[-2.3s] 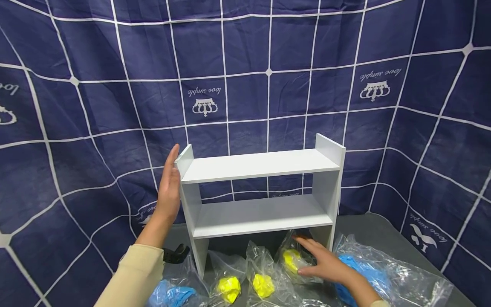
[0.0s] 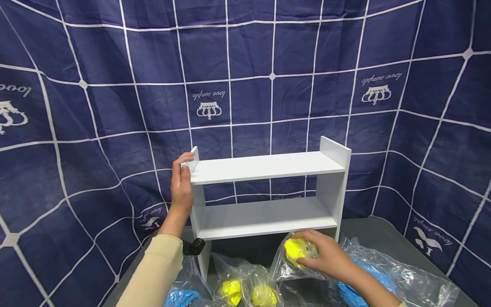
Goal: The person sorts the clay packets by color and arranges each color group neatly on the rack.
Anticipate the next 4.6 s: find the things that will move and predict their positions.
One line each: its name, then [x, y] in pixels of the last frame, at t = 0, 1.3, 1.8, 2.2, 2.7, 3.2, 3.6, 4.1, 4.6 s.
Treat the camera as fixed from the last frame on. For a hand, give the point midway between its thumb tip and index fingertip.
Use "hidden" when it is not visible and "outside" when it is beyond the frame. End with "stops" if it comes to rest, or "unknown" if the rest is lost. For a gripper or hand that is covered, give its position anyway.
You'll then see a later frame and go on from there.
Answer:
yellow clay in clear plastic bag: [296, 250] [303, 147] [302, 155] stops
right hand: [293, 254] [303, 143] [306, 146] [306, 141] [278, 184] [257, 257] [259, 288] [262, 302] [261, 303]

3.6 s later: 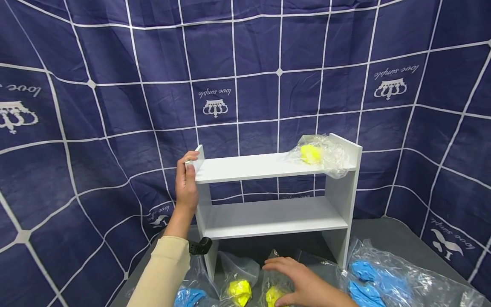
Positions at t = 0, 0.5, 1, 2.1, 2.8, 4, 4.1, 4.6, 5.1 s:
yellow clay in clear plastic bag: [275, 296] [276, 296] [277, 297] [271, 289] [272, 228] [269, 156] stops
right hand: [266, 289] [269, 304] [268, 305] [263, 295] [269, 230] [267, 152] [266, 152] [268, 144] [264, 166]

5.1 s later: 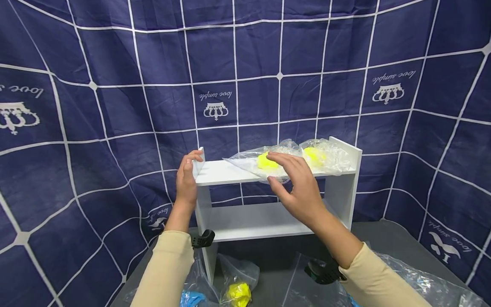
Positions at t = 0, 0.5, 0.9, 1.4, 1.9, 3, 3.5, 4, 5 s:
yellow clay in clear plastic bag: [239, 293] [239, 293] [239, 293] [240, 293] [241, 294] [252, 292] [255, 241] [242, 174] [235, 163]
right hand: [266, 168] [245, 242] [235, 271] [233, 293] [236, 300] [251, 295] [257, 241] [246, 174] [232, 160]

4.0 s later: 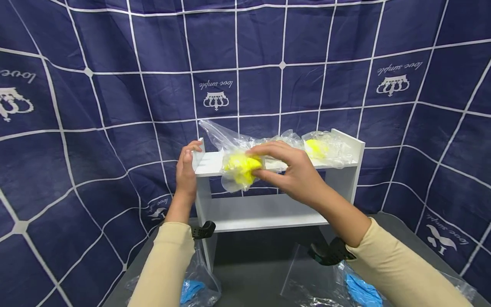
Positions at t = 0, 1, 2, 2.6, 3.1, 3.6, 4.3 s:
yellow clay in clear plastic bag: [243, 167] [235, 156] stops
right hand: [247, 167] [233, 152] [253, 146] [316, 195] [352, 225] [357, 255] [356, 267]

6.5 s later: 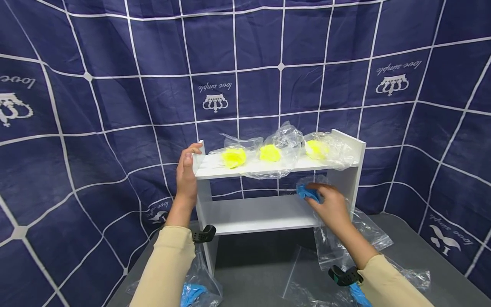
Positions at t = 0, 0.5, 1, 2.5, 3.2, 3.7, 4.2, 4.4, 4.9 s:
small blue clay in clear plastic bag: [308, 194] [307, 203] stops
large blue clay in clear plastic bag: [384, 277] [384, 277] [384, 277] [384, 277] [384, 277] [386, 275] [390, 271] [398, 265] [431, 236]
right hand: [306, 195] [303, 205] [302, 204] [401, 224] [386, 276] [385, 281] [390, 276] [399, 270] [433, 237]

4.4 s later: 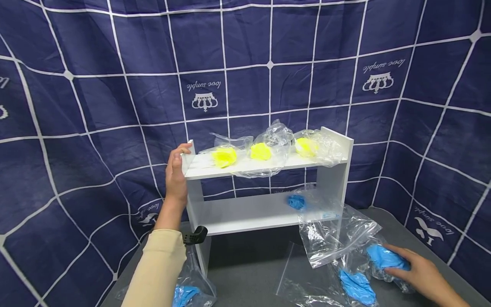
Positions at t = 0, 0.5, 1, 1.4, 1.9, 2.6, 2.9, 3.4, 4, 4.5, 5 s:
large blue clay in clear plastic bag: [387, 258] [416, 229] [416, 209] [373, 215] [318, 211] [283, 201] stops
right hand: [387, 262] [418, 229] [417, 212] [374, 220] [317, 214] [280, 202] [279, 204] [280, 204] [287, 225] [310, 284] [343, 288]

